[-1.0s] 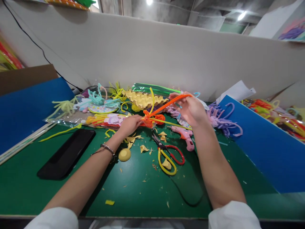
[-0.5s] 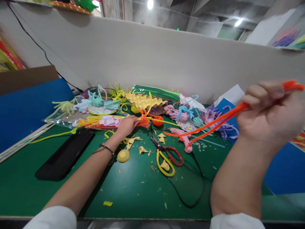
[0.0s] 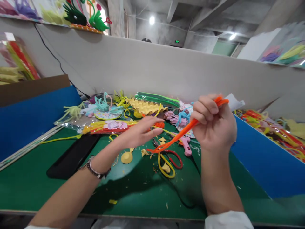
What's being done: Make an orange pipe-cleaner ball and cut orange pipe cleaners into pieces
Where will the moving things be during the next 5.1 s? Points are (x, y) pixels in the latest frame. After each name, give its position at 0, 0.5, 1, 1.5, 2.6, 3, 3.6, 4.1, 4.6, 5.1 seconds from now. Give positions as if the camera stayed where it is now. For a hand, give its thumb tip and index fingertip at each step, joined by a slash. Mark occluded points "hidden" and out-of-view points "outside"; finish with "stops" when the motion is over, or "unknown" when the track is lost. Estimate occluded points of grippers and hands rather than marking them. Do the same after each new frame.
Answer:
orange pipe cleaner bunch: (187, 129) (153, 135) (153, 150) (152, 149) (136, 175) (135, 177) (112, 177) (113, 174) (123, 154) (122, 158)
left hand: (161, 130)/(165, 123) (147, 140)/(146, 149) (157, 154)/(155, 161) (139, 160)/(132, 174) (154, 137)/(158, 142) (157, 141)/(157, 151) (158, 157)/(142, 167) (154, 152)/(152, 159) (156, 147)/(153, 153) (154, 148)/(150, 159)
right hand: (219, 90)/(222, 107) (182, 113)/(183, 116) (156, 133)/(155, 146) (181, 126)/(178, 131) (145, 149)/(146, 164) (143, 153)/(147, 167) (150, 157)/(149, 158) (154, 154)/(158, 155) (159, 143)/(160, 146) (161, 151)/(156, 151)

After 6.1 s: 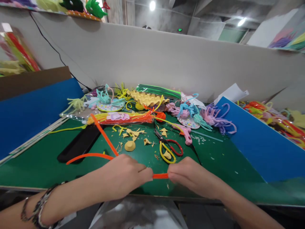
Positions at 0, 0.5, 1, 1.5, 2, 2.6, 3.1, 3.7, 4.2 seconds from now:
orange pipe cleaner bunch: (126, 165) (127, 149) (126, 146) (139, 152) (136, 143) (137, 147) (139, 153) (139, 152) (137, 157)
scissors with red and yellow handles: (165, 144) (166, 146) (178, 136) (179, 127) (180, 130) (166, 147) (165, 144) stops
left hand: (142, 173)/(140, 184) (142, 143)/(137, 155) (146, 132)/(145, 139) (163, 137)/(160, 147) (151, 128)/(148, 139) (148, 124)/(150, 132) (157, 129)/(155, 140) (160, 132)/(157, 143) (160, 133)/(155, 143)
right hand: (168, 177)/(178, 189) (167, 147)/(170, 143) (172, 138)/(178, 141) (166, 128)/(167, 131) (177, 131)/(174, 138) (159, 161)/(163, 153) (159, 156)/(167, 155) (162, 156)/(168, 156) (163, 151)/(171, 156)

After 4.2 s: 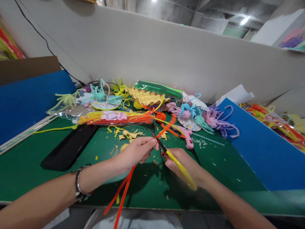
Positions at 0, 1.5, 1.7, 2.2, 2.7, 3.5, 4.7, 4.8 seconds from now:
orange pipe cleaner bunch: (133, 168) (146, 158) (146, 153) (138, 149) (146, 156) (140, 165) (142, 169) (142, 170)
scissors with red and yellow handles: (168, 154) (188, 120) (191, 122) (188, 142) (171, 153) (169, 151) (176, 127) (169, 128)
left hand: (161, 139)/(155, 150) (158, 144)/(159, 154) (155, 146)/(153, 158) (144, 140)/(144, 149) (154, 143)/(154, 151) (156, 141)/(155, 151) (153, 159)/(160, 147) (154, 162)/(160, 148)
right hand: (164, 163)/(172, 165) (169, 128)/(182, 130) (172, 129)/(184, 131) (187, 147)/(182, 152) (169, 162)/(175, 163) (164, 159)/(175, 160) (162, 145)/(172, 138) (156, 149)/(166, 139)

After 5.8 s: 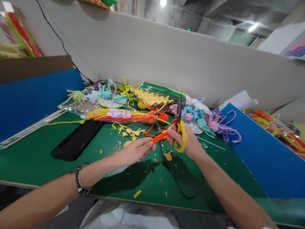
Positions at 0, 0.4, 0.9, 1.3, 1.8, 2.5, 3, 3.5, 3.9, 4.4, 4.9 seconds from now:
orange pipe cleaner bunch: (152, 142) (143, 137) (133, 143) (115, 147) (110, 141) (114, 140) (115, 139) (115, 140) (113, 141) (113, 146) (111, 152)
scissors with red and yellow handles: (180, 125) (173, 144) (151, 146) (136, 142) (131, 141) (136, 140) (136, 140) (138, 141) (138, 140) (137, 142) (137, 144)
left hand: (156, 141)/(153, 150) (146, 136)/(146, 145) (135, 144)/(134, 155) (115, 147)/(114, 150) (111, 145)/(112, 148) (114, 143)/(119, 143) (114, 144)/(116, 149) (112, 145)/(118, 149) (105, 147)/(113, 150) (111, 153)/(118, 152) (111, 159)/(118, 159)
right hand: (168, 127)/(175, 131) (171, 160)/(172, 156) (146, 157)/(154, 154) (127, 149)/(144, 152) (122, 152)/(132, 149) (127, 150)/(141, 149) (127, 151)/(139, 149) (130, 148)/(141, 150) (130, 147)/(143, 149) (130, 150)/(142, 151) (129, 150)/(142, 152)

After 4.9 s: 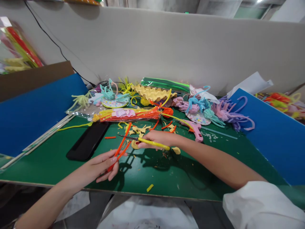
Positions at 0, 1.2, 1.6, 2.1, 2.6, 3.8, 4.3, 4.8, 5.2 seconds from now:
orange pipe cleaner bunch: (120, 150) (155, 138) (163, 134) stops
scissors with red and yellow handles: (143, 141) (193, 129) (189, 135) (178, 146) stops
orange pipe cleaner bunch: hidden hidden hidden hidden hidden (256, 116) (175, 110) (178, 106) (175, 104)
left hand: (121, 157)/(128, 156) (163, 137)/(158, 145) (154, 115)/(151, 107) (152, 118)/(151, 104) (151, 118)/(150, 106) (148, 110)/(147, 113) (150, 114)/(148, 113) (151, 116)/(149, 114) (151, 117)/(150, 114)
right hand: (137, 148)/(150, 148) (187, 129)/(190, 134) (183, 138)/(190, 141) (169, 119)/(166, 114) (164, 99)/(160, 104) outside/(297, 71) (162, 92)/(166, 89) (170, 88)/(172, 86) (165, 95)/(168, 94)

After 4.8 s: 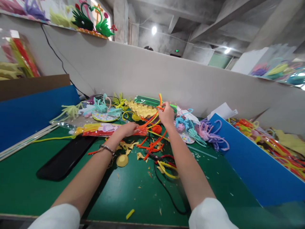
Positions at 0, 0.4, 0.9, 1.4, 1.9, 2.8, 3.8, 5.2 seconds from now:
orange pipe cleaner bunch: (165, 124) (163, 122) (162, 122) (163, 113) (164, 100) (150, 156) (141, 146) (139, 146)
left hand: (140, 131)/(138, 130) (139, 133)/(139, 130) (140, 133)/(139, 130) (138, 130)/(136, 129) (138, 130)/(136, 128) (146, 104)/(154, 108) (158, 127)/(150, 137) (156, 133)/(149, 139)
right hand: (159, 108)/(160, 107) (154, 113)/(157, 112) (155, 113)/(156, 113) unknown

